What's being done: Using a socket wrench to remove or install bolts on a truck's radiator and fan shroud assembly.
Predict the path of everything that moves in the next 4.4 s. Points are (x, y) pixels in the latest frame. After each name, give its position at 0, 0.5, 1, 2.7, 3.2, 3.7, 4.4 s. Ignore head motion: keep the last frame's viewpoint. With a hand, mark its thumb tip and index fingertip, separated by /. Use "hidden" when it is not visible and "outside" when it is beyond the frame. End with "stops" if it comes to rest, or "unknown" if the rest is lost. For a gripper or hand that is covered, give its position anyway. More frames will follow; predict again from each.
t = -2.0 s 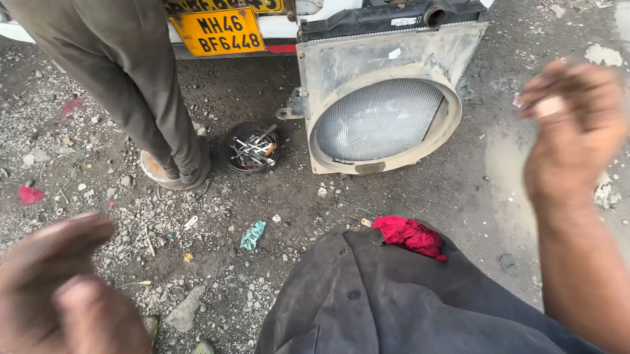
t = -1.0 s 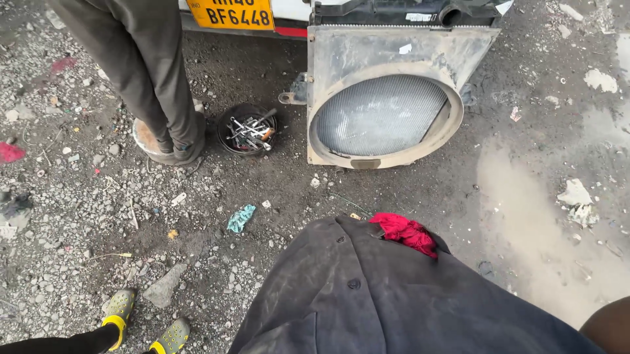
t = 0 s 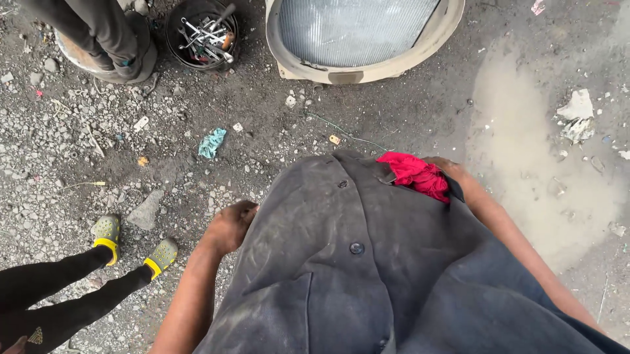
left hand: (258, 207)/(255, 207) (271, 205)/(264, 202) (274, 206)/(273, 206) unknown
right hand: (427, 177)/(420, 163) (443, 156)/(433, 146) (421, 151)/(416, 155) (465, 153)/(465, 154) (456, 171)/(454, 172) (436, 161)/(433, 156) (448, 161)/(441, 156)

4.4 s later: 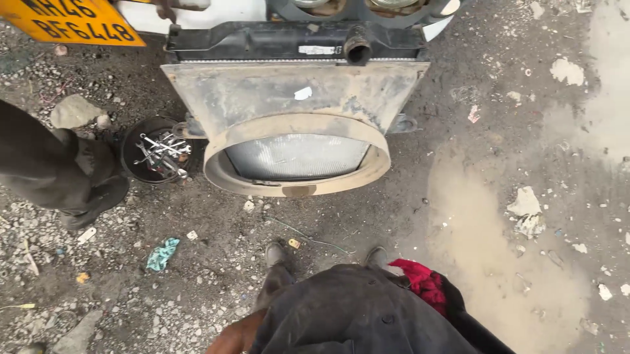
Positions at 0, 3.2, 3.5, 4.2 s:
right hand: (395, 281)/(390, 273) (347, 167)/(345, 168) (348, 165)/(345, 167) (363, 154)/(367, 135)

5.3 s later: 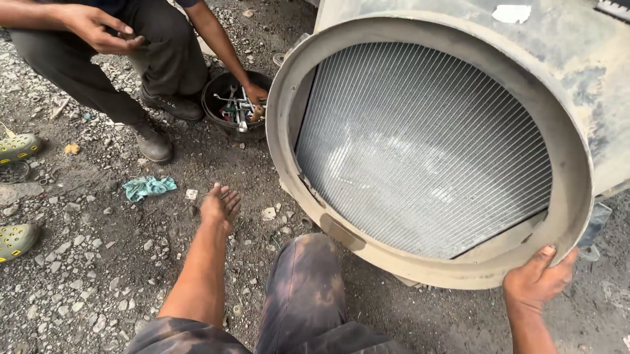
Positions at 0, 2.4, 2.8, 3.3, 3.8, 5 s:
ratchet wrench with extension bar: hidden (159, 6) (159, 6) (159, 6) (159, 6) (186, 102)
left hand: (217, 185)/(228, 187) (141, 67)/(184, 71) (136, 83)/(177, 85) (143, 85)/(182, 87) (154, 79)/(187, 83) (207, 96)/(198, 114)
right hand: (547, 244)/(565, 237) (546, 283)/(557, 272) (554, 278)/(562, 270) (549, 276)/(562, 268) (548, 278)/(560, 268) (541, 280)/(559, 274)

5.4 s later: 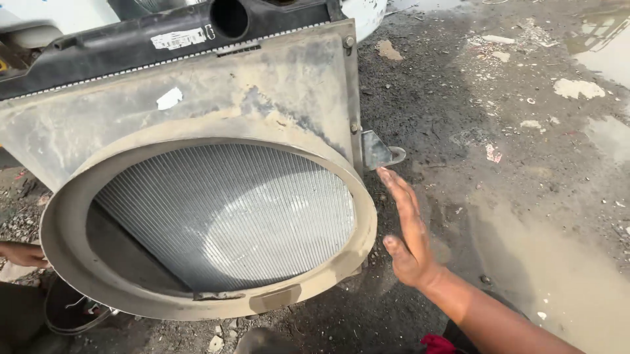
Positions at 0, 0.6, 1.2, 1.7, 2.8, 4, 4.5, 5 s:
ratchet wrench with extension bar: (108, 326) (437, 237) (393, 199) (395, 198) (453, 323) (344, 337) (352, 345) (394, 330)
chrome socket: hidden (379, 146) (355, 143) (362, 144) (446, 199) outside outside outside
left hand: (147, 344)/(142, 338) (412, 205)/(393, 183) (365, 166)/(383, 175) (371, 174)/(390, 175) (339, 292)/(351, 261) outside outside outside
right hand: (384, 237)/(381, 180) (409, 254)/(419, 238) (380, 217)/(387, 191) (384, 217)/(393, 183) (480, 289)/(439, 273) (370, 348)/(369, 347) outside (398, 346)/(395, 346)

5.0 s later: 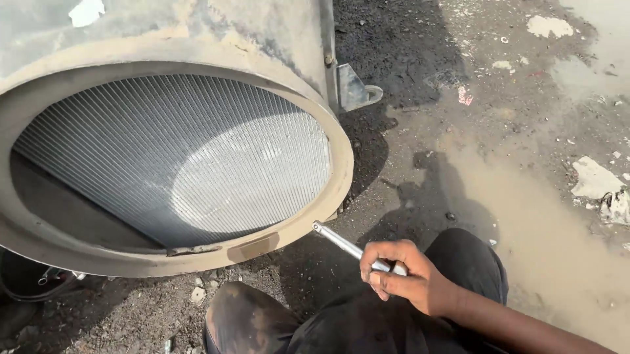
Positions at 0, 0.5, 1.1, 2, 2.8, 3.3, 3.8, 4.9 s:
ratchet wrench with extension bar: (374, 261) (405, 248) (414, 234) (379, 160) (376, 146) (380, 143) (376, 129) (526, 22)
chrome socket: hidden (310, 184) (361, 163) (340, 91) (350, 87) (356, 79) (355, 68) outside
left hand: (3, 345)/(4, 340) (284, 161)/(301, 169) (339, 125)/(358, 153) (355, 126)/(371, 131) (381, 150)/(375, 143) (375, 153)/(365, 131) (380, 178)/(338, 140) outside
right hand: (374, 279)/(370, 280) (406, 265)/(401, 265) (417, 245)/(409, 250) (372, 171)/(362, 147) (370, 156)/(366, 143) (359, 151)/(366, 133) (351, 143)/(363, 122) (449, 71)/(438, 35)

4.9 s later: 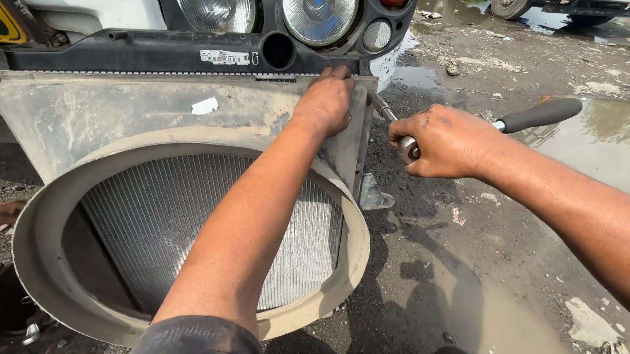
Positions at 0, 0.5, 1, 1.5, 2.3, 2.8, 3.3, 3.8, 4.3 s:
ratchet wrench with extension bar: (453, 136) (400, 154) (406, 144) (449, 101) (456, 133) (425, 147) (400, 152) (450, 121) (425, 151)
left hand: (342, 114)/(347, 90) (392, 135)/(402, 108) (397, 128)/(399, 116) (399, 129)/(401, 125) (425, 124)/(399, 130) (402, 127)/(399, 113) (398, 121)/(408, 112) (415, 131)/(413, 108) (419, 135)/(421, 119)
right hand: (412, 167)/(399, 145) (387, 124)/(400, 108) (374, 152)/(396, 124) (436, 109)/(436, 92) (434, 145)/(439, 139) (407, 150)/(416, 131) (375, 150)/(381, 161) (433, 125)/(441, 112) (402, 157)/(411, 145)

